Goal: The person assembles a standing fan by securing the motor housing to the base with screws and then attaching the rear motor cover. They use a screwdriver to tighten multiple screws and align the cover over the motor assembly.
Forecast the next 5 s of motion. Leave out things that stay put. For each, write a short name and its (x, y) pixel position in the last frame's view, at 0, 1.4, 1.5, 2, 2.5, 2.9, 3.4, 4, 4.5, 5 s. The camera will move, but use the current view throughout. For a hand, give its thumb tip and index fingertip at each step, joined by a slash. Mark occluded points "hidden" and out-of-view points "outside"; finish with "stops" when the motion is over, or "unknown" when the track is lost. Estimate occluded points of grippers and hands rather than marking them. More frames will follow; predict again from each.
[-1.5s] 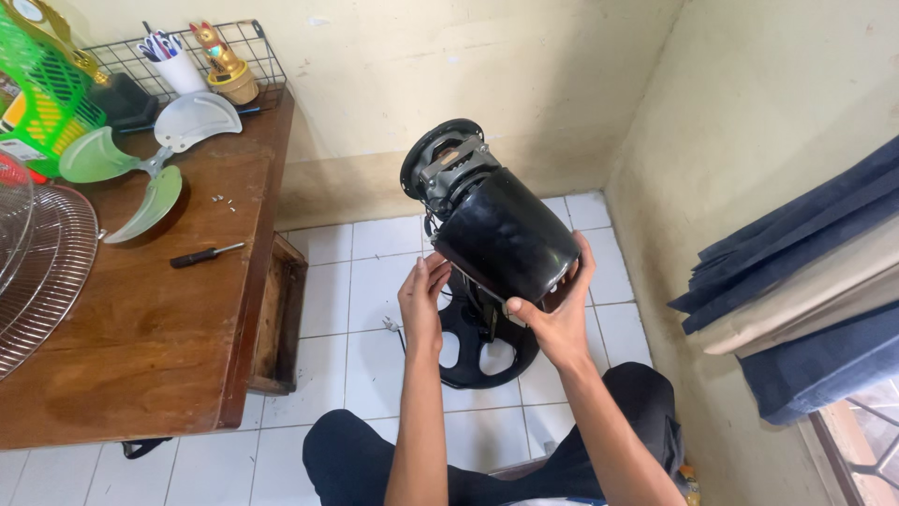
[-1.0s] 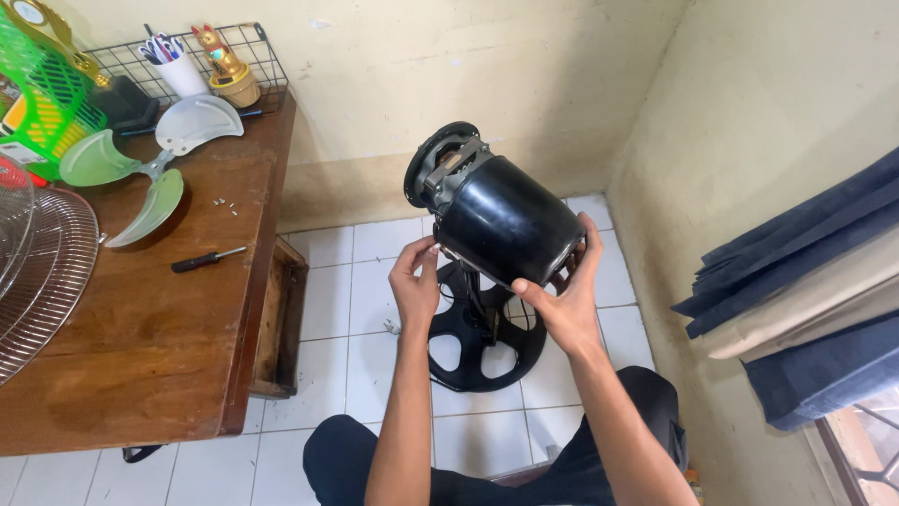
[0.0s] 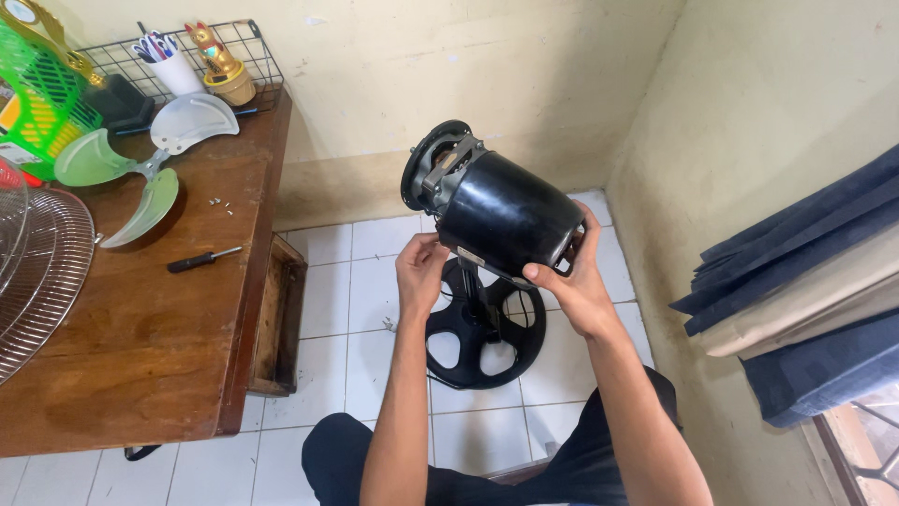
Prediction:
black plastic motor cover: (510, 216) (503, 208) (504, 208) (493, 202) (488, 201) (485, 198) (479, 195) (474, 163) (462, 166) (460, 164)
fan motor head with round front plate: (445, 169) (451, 161) (451, 160) (446, 155) (438, 154) (431, 174) (428, 209) (447, 219) (472, 227) (469, 224)
left hand: (445, 244)/(446, 236) (427, 134)/(441, 130) (429, 137)/(444, 132) (429, 145)/(450, 140) (423, 153)/(447, 142) (420, 161)/(429, 134) (414, 221)/(423, 159) (465, 211)/(422, 178) (480, 216)/(440, 178) (474, 204)/(447, 150)
right hand: (526, 270)/(576, 202) (510, 260)/(569, 202) (511, 259)/(570, 200) (493, 261)/(557, 189) (485, 257)/(550, 185) (509, 236)/(551, 178) (526, 198)/(536, 158) (515, 141)/(525, 114) (469, 150)/(482, 109) (490, 140)/(478, 120)

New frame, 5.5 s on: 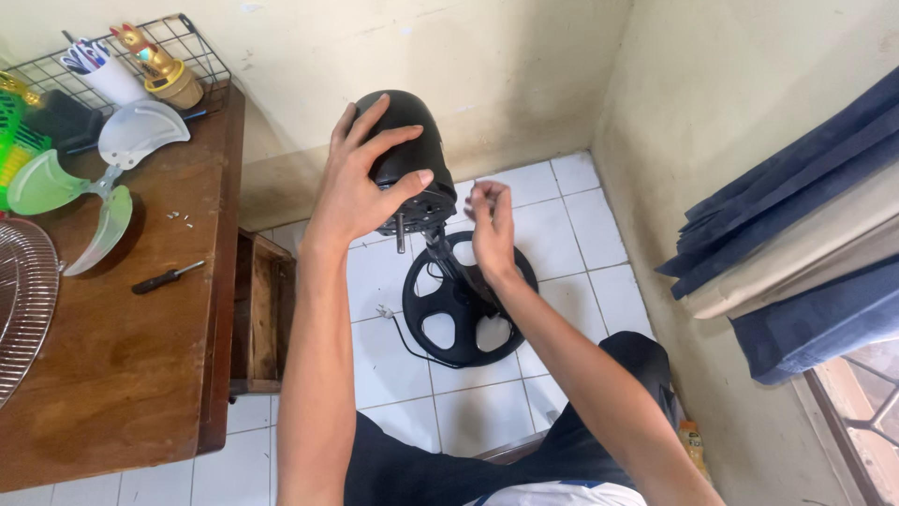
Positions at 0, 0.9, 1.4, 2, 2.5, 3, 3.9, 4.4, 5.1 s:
black plastic motor cover: (403, 143) (405, 149) (404, 149) (402, 152) (387, 163) (382, 160) (381, 141) (376, 127) (383, 142)
fan motor head with round front plate: (417, 212) (415, 218) (414, 217) (414, 221) (406, 231) (403, 225) (397, 212) stops
left hand: (431, 183)/(417, 135) (421, 192)/(415, 142) (423, 194)/(416, 144) (427, 197)/(418, 145) (395, 165)/(406, 147) (346, 178)/(342, 169) (343, 147)/(387, 143) (346, 130)/(361, 130) (353, 150)/(378, 151)
right hand: (477, 190)/(476, 186) (448, 239)/(458, 214) (457, 234)/(455, 202) (468, 226)/(463, 197) (382, 181)/(381, 126) (395, 183)/(384, 146) (389, 180)/(383, 139) (402, 177)/(390, 136) (405, 181)/(397, 133)

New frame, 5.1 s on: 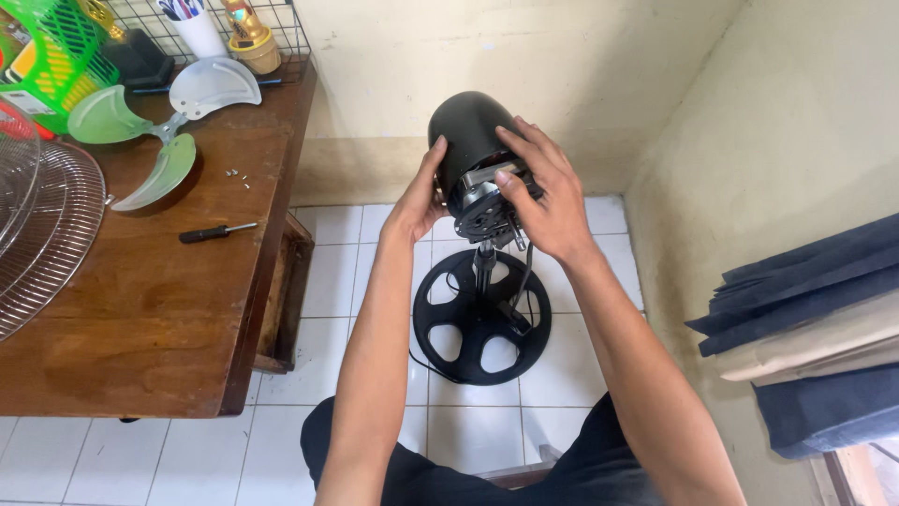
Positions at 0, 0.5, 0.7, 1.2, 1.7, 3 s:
black plastic motor cover: (475, 136) (479, 148) (487, 147) (492, 153) (511, 156) (507, 139)
fan motor head with round front plate: (487, 205) (486, 217) (482, 217) (485, 220) (509, 222) (496, 204)
left hand: (439, 138)/(452, 145) (433, 143)/(459, 148) (448, 148)/(459, 139) (447, 145)/(427, 129) (509, 177)/(501, 130) (502, 175)/(482, 109)
right hand: (501, 178)/(503, 130) (490, 184)/(501, 141) (478, 199)/(503, 139) (489, 193)/(508, 140) (567, 146)/(549, 117) (532, 219)/(528, 209)

